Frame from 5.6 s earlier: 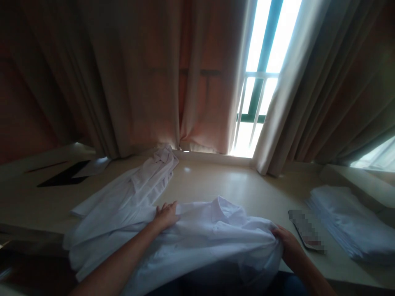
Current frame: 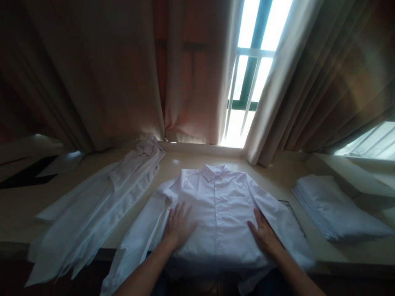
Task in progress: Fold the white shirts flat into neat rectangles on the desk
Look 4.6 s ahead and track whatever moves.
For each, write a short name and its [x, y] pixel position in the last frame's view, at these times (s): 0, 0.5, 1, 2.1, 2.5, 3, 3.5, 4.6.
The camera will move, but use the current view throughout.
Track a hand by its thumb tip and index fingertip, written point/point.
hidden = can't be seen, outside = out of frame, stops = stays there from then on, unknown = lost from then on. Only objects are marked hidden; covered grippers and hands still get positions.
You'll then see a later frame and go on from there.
white long-sleeved shirt: [217, 220] [213, 213] [212, 213] [211, 220] [210, 223] [213, 228] [208, 235] [213, 224]
left hand: [196, 223]/[191, 206] [227, 254]/[225, 224] unknown
right hand: [251, 223]/[257, 209] [215, 216]/[215, 204] [211, 192]/[215, 184] [214, 201]/[216, 191] [214, 201]/[215, 192] [216, 210]/[218, 200] [211, 226]/[212, 213] [231, 185]/[231, 183]

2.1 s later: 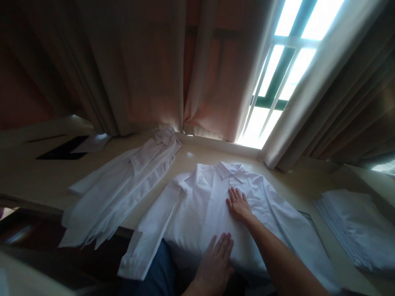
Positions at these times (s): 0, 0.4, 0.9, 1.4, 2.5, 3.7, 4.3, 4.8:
white long-sleeved shirt: [225, 218] [223, 221] [226, 226] [221, 233] [225, 222] [224, 218] stops
left hand: [233, 269]/[236, 241] [233, 278]/[235, 245] [235, 289]/[239, 262] [222, 235]/[221, 219] [216, 181]/[212, 175] [223, 173]/[223, 169] [225, 170]/[223, 172] [221, 169]/[221, 169]
right hand: [228, 199]/[230, 189] [228, 200]/[230, 190] [230, 209]/[232, 198] [224, 225]/[225, 211] [247, 186]/[246, 184] [240, 175]/[240, 173] [234, 174]/[235, 174] [241, 169]/[239, 173]

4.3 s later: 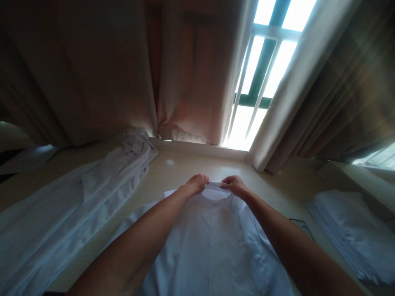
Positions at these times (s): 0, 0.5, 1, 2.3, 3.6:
left hand: [209, 182]/[207, 184] [204, 181]/[205, 181] [233, 190]/[227, 190] [203, 183]/[201, 184] [144, 215]/[141, 217]
right hand: [221, 186]/[222, 185] [228, 179]/[227, 184] [231, 193]/[233, 195] unknown

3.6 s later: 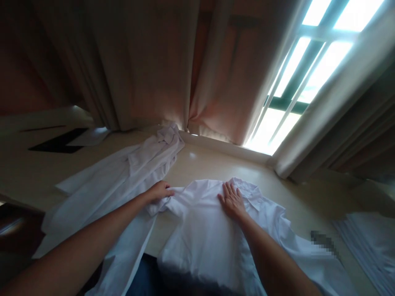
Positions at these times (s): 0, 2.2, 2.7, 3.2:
left hand: [174, 195]/[171, 197] [92, 197]/[87, 196] unknown

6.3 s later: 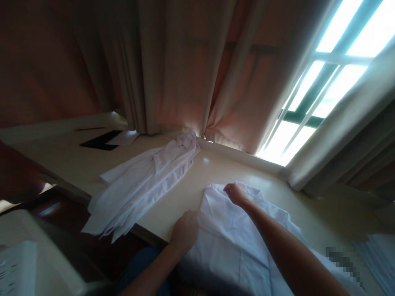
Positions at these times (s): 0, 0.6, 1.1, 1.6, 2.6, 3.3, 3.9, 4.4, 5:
white long-sleeved shirt: [244, 241] [232, 231] [228, 225] [231, 228] [243, 236] [244, 239] [242, 236] [233, 227] [231, 226]
left hand: [196, 222]/[199, 215] [190, 215]/[196, 208] [187, 204]/[190, 206] [188, 204]/[192, 204] [197, 205]/[201, 203] [197, 204]/[199, 202] [196, 204]/[198, 203] [194, 206]/[196, 204] [193, 205]/[196, 203]

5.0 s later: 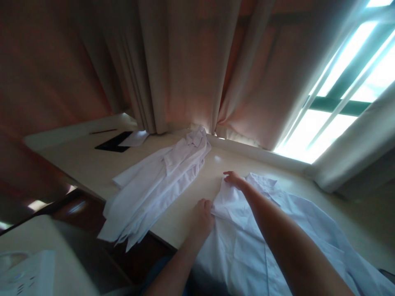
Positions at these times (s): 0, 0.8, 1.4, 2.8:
left hand: [208, 211]/[212, 209] [211, 205]/[210, 208] [209, 199]/[206, 201] [225, 207]/[212, 191]
right hand: [223, 172]/[225, 171] [220, 176]/[221, 172] [223, 181]/[225, 183] [225, 195]/[222, 182]

